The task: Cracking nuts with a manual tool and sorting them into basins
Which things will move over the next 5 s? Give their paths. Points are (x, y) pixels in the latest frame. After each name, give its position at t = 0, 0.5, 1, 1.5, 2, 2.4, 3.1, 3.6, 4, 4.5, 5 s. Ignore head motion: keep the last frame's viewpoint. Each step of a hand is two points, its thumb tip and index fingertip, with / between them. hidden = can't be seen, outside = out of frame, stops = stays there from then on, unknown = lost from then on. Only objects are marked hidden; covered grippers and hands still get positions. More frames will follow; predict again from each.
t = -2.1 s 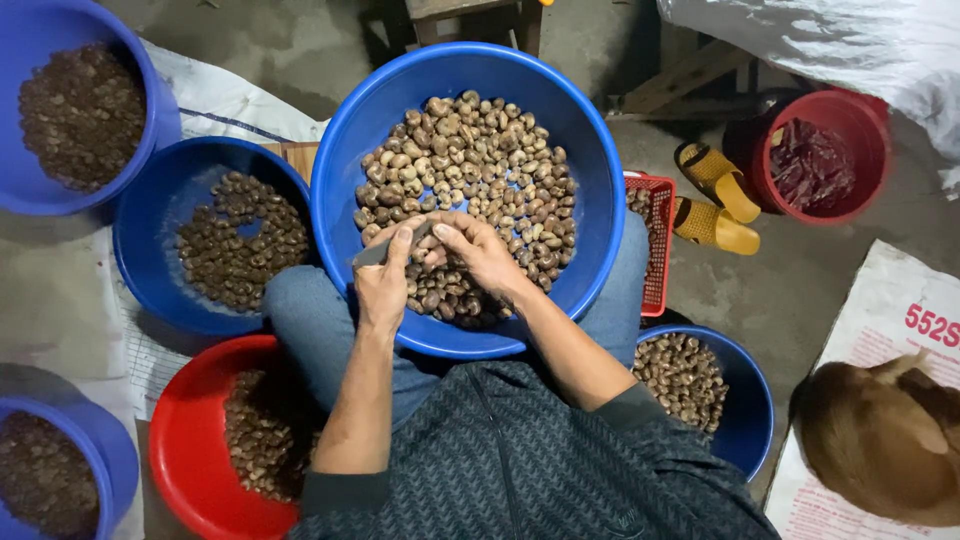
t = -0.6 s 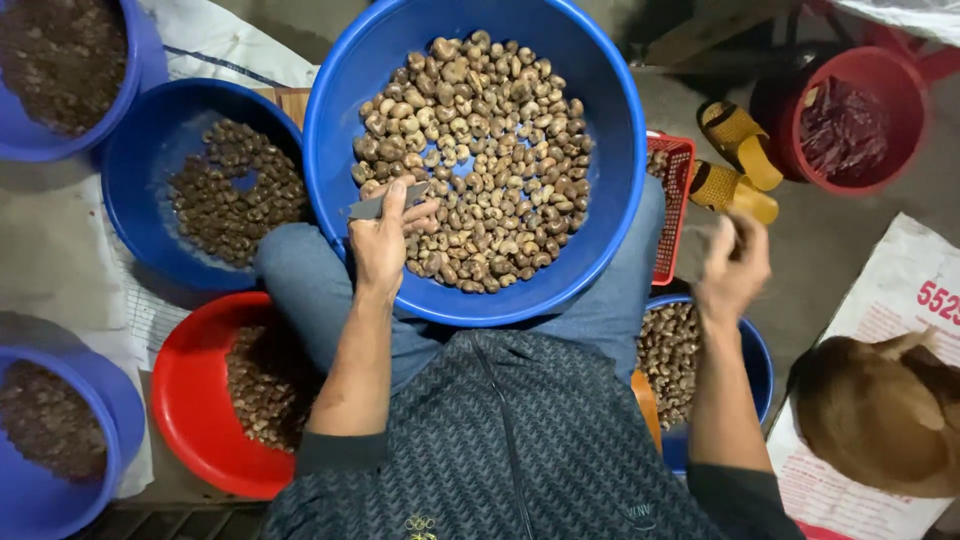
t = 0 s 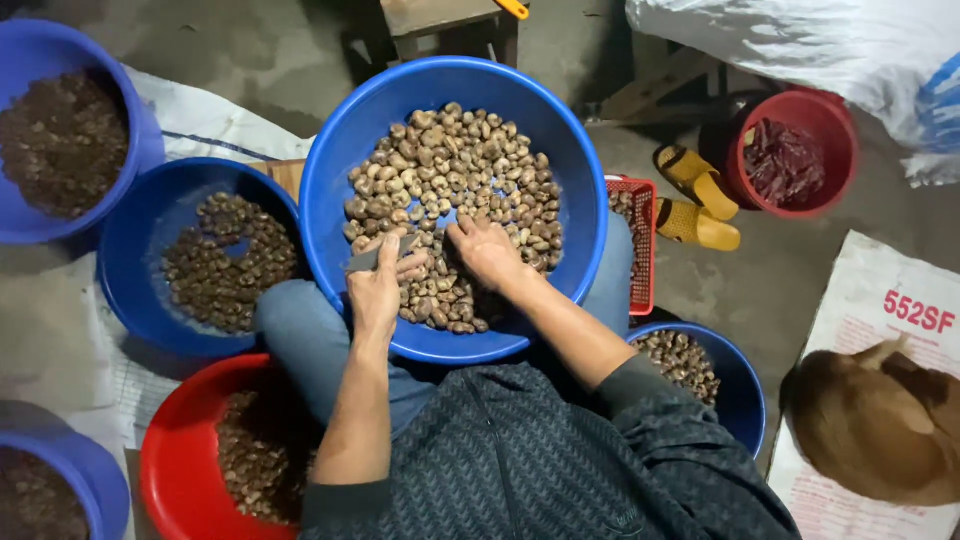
left hand: (390, 241)/(402, 233) (410, 244)/(419, 234) (407, 245)/(418, 235) stops
right hand: (464, 240)/(453, 231) (436, 246)/(427, 236) stops

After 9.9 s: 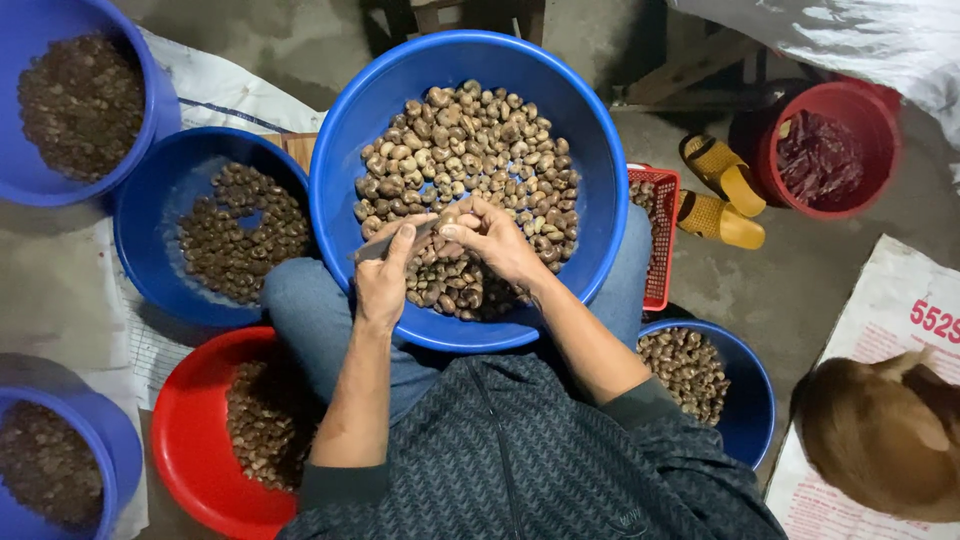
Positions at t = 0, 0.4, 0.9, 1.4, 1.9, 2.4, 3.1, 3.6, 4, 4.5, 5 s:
small gray knife: (390, 243) (389, 241) (389, 242) (390, 242) (392, 244) (395, 244) (403, 244) stops
left hand: (409, 226)/(424, 219) (406, 228)/(423, 220) (410, 227)/(424, 221) (408, 228)/(423, 221) (411, 228)/(425, 221) (415, 227)/(428, 221) (419, 229)/(430, 224) stops
right hand: (445, 230)/(446, 216) (444, 230)/(446, 216) (445, 229)/(446, 216) (446, 230)/(447, 216) (446, 231)/(446, 219) (446, 231)/(447, 218) (693, 331)/(695, 335) (678, 264)/(687, 253) (530, 246)/(528, 235) (537, 252)/(536, 231) (493, 231)/(501, 219)

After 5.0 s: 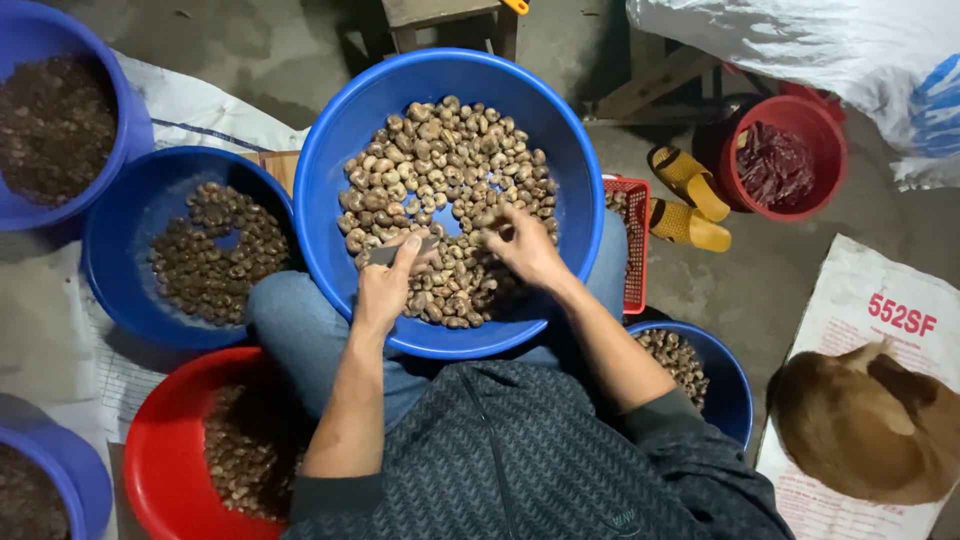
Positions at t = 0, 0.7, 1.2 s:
small brown nut: (489, 226) (437, 227) (433, 228)
right hand: (482, 239)/(489, 227) (437, 229)/(439, 219) (437, 233)/(442, 227)

